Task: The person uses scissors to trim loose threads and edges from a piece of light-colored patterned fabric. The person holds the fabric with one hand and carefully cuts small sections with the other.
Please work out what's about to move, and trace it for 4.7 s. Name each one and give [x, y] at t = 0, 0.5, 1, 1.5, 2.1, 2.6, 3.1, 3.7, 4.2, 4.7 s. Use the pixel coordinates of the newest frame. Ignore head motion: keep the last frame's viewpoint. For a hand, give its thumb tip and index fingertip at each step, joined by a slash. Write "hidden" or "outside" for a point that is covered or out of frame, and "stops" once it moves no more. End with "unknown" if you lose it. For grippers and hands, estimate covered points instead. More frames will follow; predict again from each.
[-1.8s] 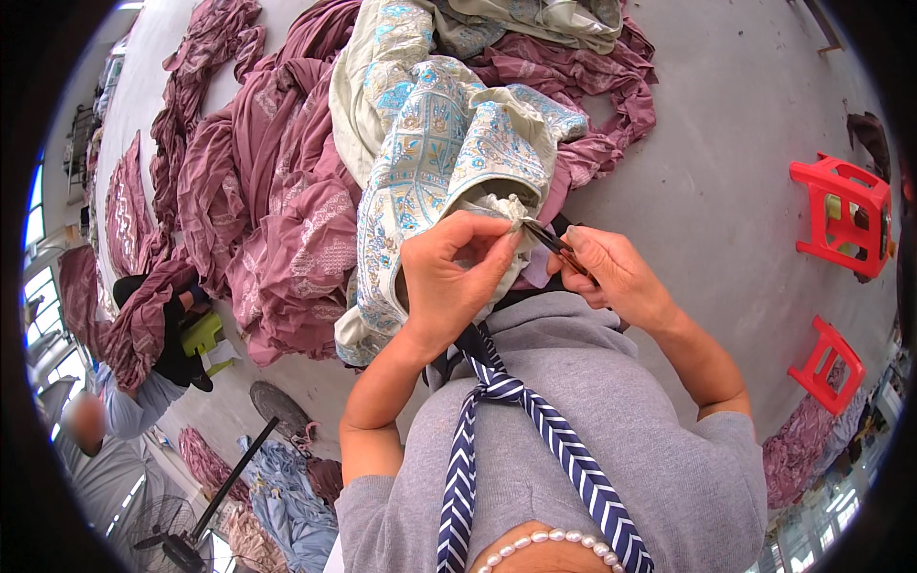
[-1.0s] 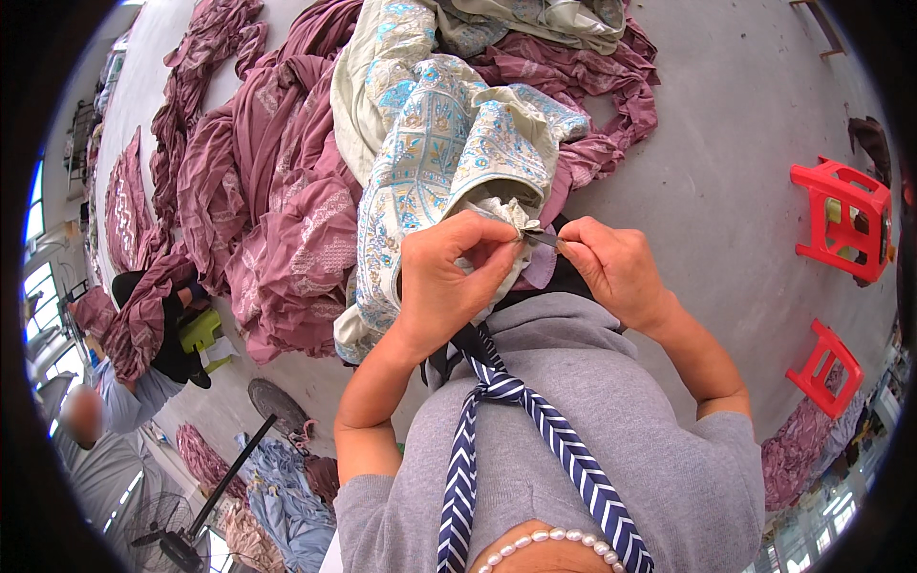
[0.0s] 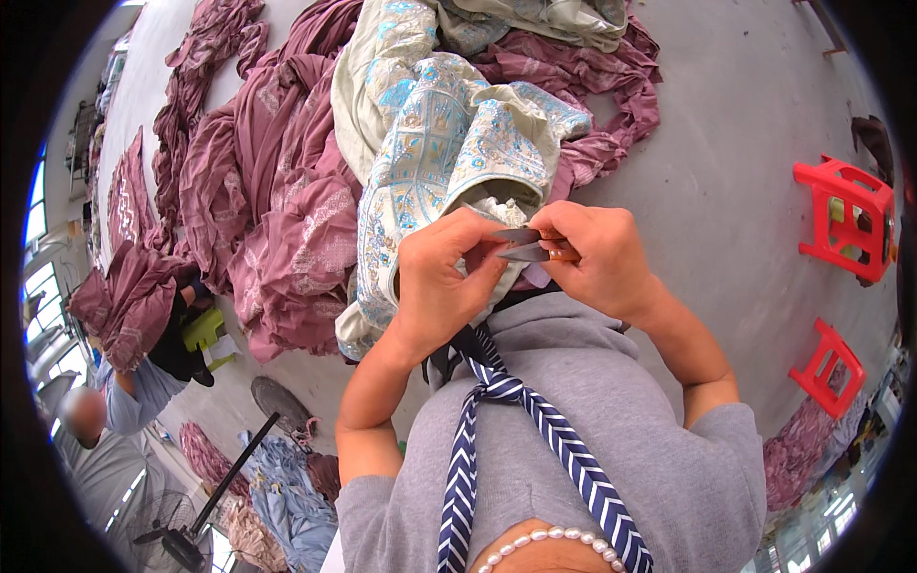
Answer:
small thread snips: [532, 244] [563, 244] [559, 236] [556, 252] [551, 246] [544, 234] [575, 241] [568, 232] [557, 260] [557, 255]
right hand: [540, 242]/[541, 225] [539, 247]/[542, 239] [578, 227]/[558, 246] [575, 239]/[556, 281] [566, 241]/[552, 266] [556, 243]/[556, 243] [537, 243]/[546, 237] [540, 242]/[546, 241] [575, 248]/[556, 290] [572, 243]/[554, 282]

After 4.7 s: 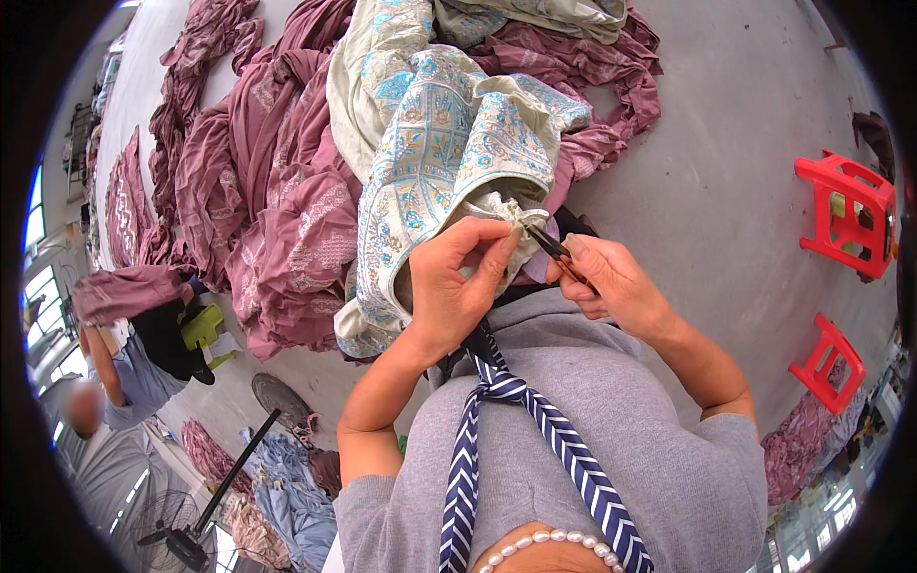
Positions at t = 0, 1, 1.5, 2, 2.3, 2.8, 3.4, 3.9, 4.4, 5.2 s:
small thread snips: [557, 251] [566, 228] [600, 206] [576, 254] [577, 233] [563, 259] [559, 253] [560, 252] [579, 230] [549, 223]
left hand: [512, 242]/[511, 235] [509, 251]/[511, 242] [457, 239]/[459, 232] [524, 245]/[517, 245] [519, 239]/[518, 244] [521, 241]/[515, 240] [519, 244]/[516, 242] [526, 255]/[523, 247] [514, 248]/[509, 245] [449, 254]/[445, 241]
right hand: [573, 239]/[554, 278] [562, 244]/[562, 234] [569, 218]/[573, 221] [545, 256]/[548, 242] [554, 234]/[556, 233] [583, 245]/[561, 292] [577, 236]/[557, 285] [563, 249]/[558, 269] [547, 238]/[561, 241] [508, 218]/[499, 206]

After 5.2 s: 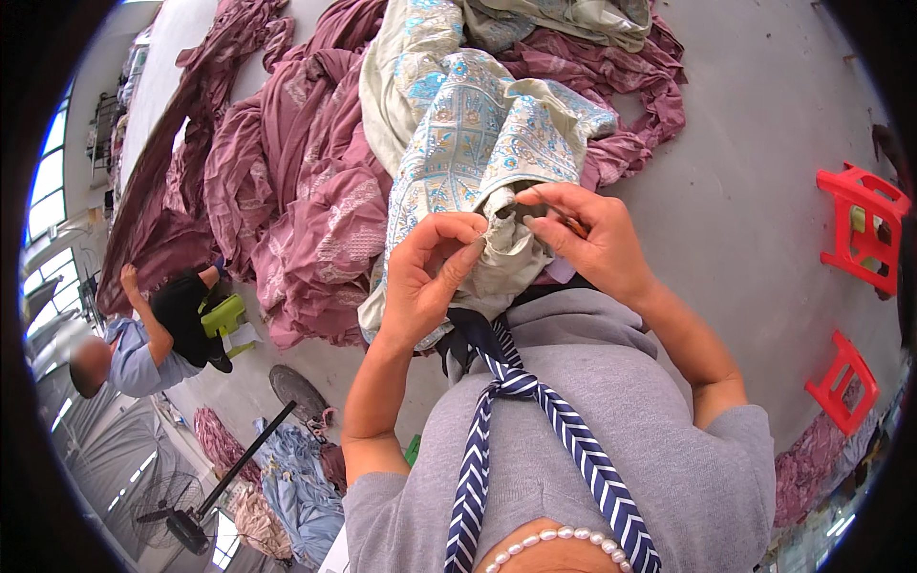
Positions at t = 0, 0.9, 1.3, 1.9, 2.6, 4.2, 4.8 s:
small thread snips: [572, 225] [516, 188] [548, 183] [616, 220] [591, 246] [593, 233] [604, 232]
pale green garment with blue pattern: [468, 166] [445, 169] [452, 159] [486, 158] [480, 157] [480, 152] [482, 146]
left hand: [474, 251]/[471, 238] [443, 262]/[449, 250] [487, 257]/[488, 233] [544, 229]/[542, 222] [546, 225]/[550, 218] [555, 235]/[557, 215] [564, 219]/[563, 214]
right hand: [532, 219]/[524, 207] [498, 225]/[504, 225] [521, 203]/[526, 200] [575, 228]/[580, 216] [610, 238]/[584, 277] [616, 228]/[590, 268] [621, 217]/[594, 264]

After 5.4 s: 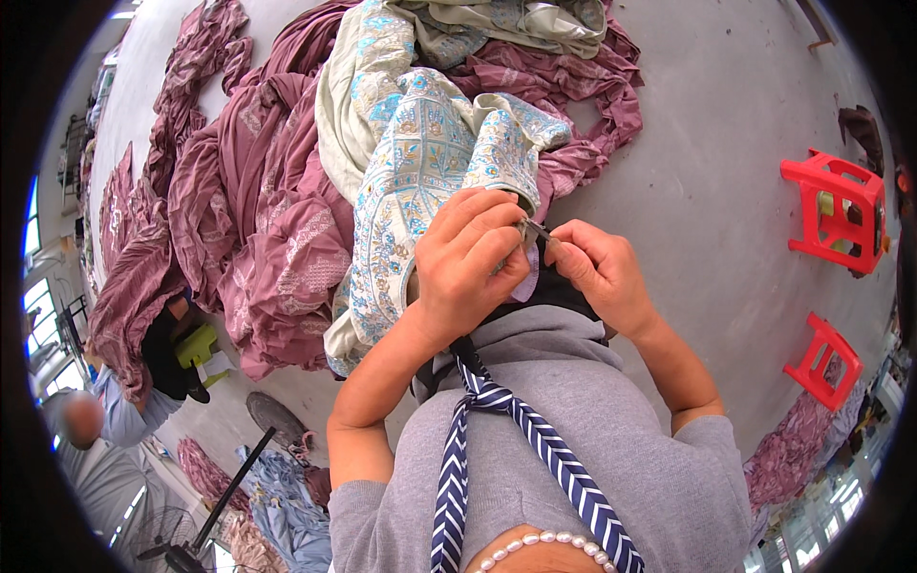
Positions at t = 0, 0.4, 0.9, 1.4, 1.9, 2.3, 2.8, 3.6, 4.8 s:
small thread snips: [542, 233] [582, 228] [554, 239] [564, 220] [540, 260] [541, 261] [537, 255] [543, 250] [548, 269]
left hand: [515, 239]/[513, 236] [504, 249]/[500, 242] [495, 258]/[485, 248] [503, 252]/[498, 245] [502, 248]/[497, 243] [502, 248]/[497, 243] [503, 252]/[498, 246] stops
right hand: [552, 246]/[549, 252] [554, 240]/[553, 228] [525, 250]/[533, 257] [552, 222]/[550, 225] [557, 255]/[538, 295] [554, 253]/[537, 291] [552, 256]/[537, 288] [533, 252]/[541, 243] [565, 255]/[550, 306]

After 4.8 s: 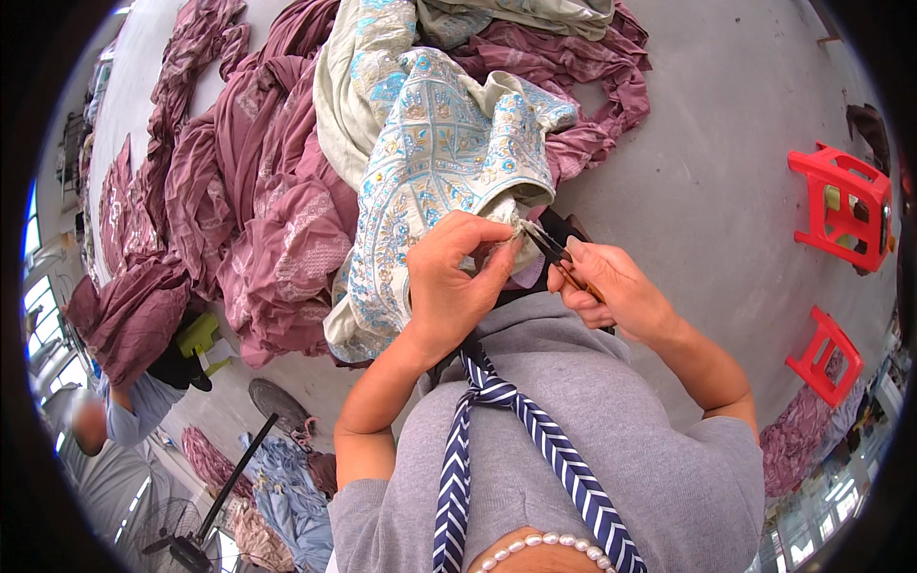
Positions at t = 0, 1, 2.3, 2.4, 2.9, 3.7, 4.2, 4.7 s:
small thread snips: [556, 254] [551, 253] [546, 248] [550, 246] [574, 239] [570, 237] [572, 241] [579, 241]
left hand: [510, 242]/[506, 237] [505, 249]/[503, 238] [514, 259]/[512, 247] [506, 256]/[505, 248] [509, 250]/[502, 248] [491, 237]/[493, 235] [495, 248]/[493, 243] [500, 250]/[497, 241]
right hand: [574, 239]/[558, 292] [566, 240]/[557, 289] [540, 259]/[548, 240] [544, 254]/[551, 242] [543, 247]/[547, 251] [537, 257]/[539, 255] [541, 257]/[547, 254] [551, 249]/[554, 249]

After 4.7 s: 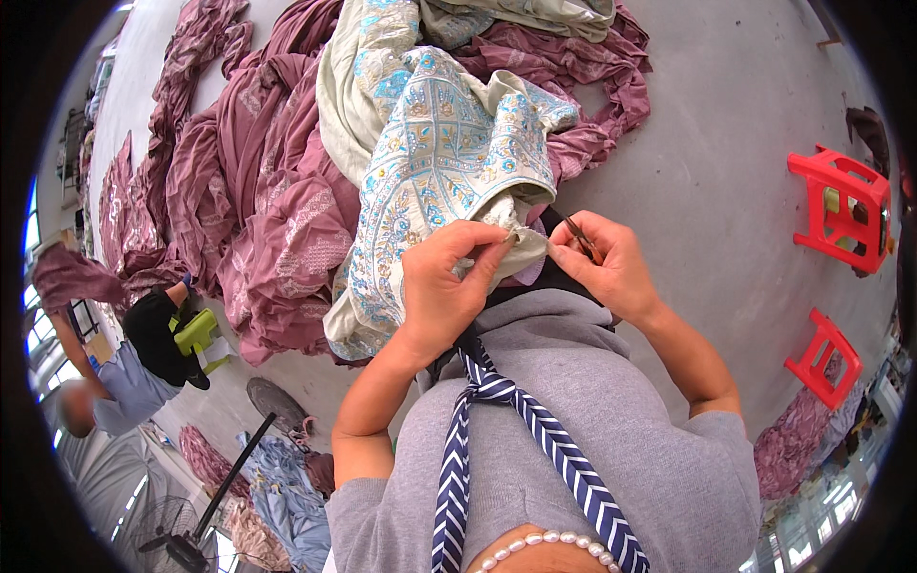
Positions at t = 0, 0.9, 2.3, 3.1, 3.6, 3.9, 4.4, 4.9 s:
small thread snips: [580, 238] [550, 258] [546, 247] [560, 241] [565, 233] [569, 241] [562, 254] [560, 242]
left hand: [502, 246]/[499, 238] [507, 256]/[510, 242] [509, 263]/[520, 245] [505, 258]/[512, 244] [499, 249]/[496, 248] [497, 251]/[494, 250] [499, 258]/[496, 255] [507, 263]/[505, 259]
right hand: [552, 246]/[556, 247] [569, 246]/[554, 297] [557, 255]/[567, 284] [537, 252]/[547, 244] [534, 250]/[537, 254] stops

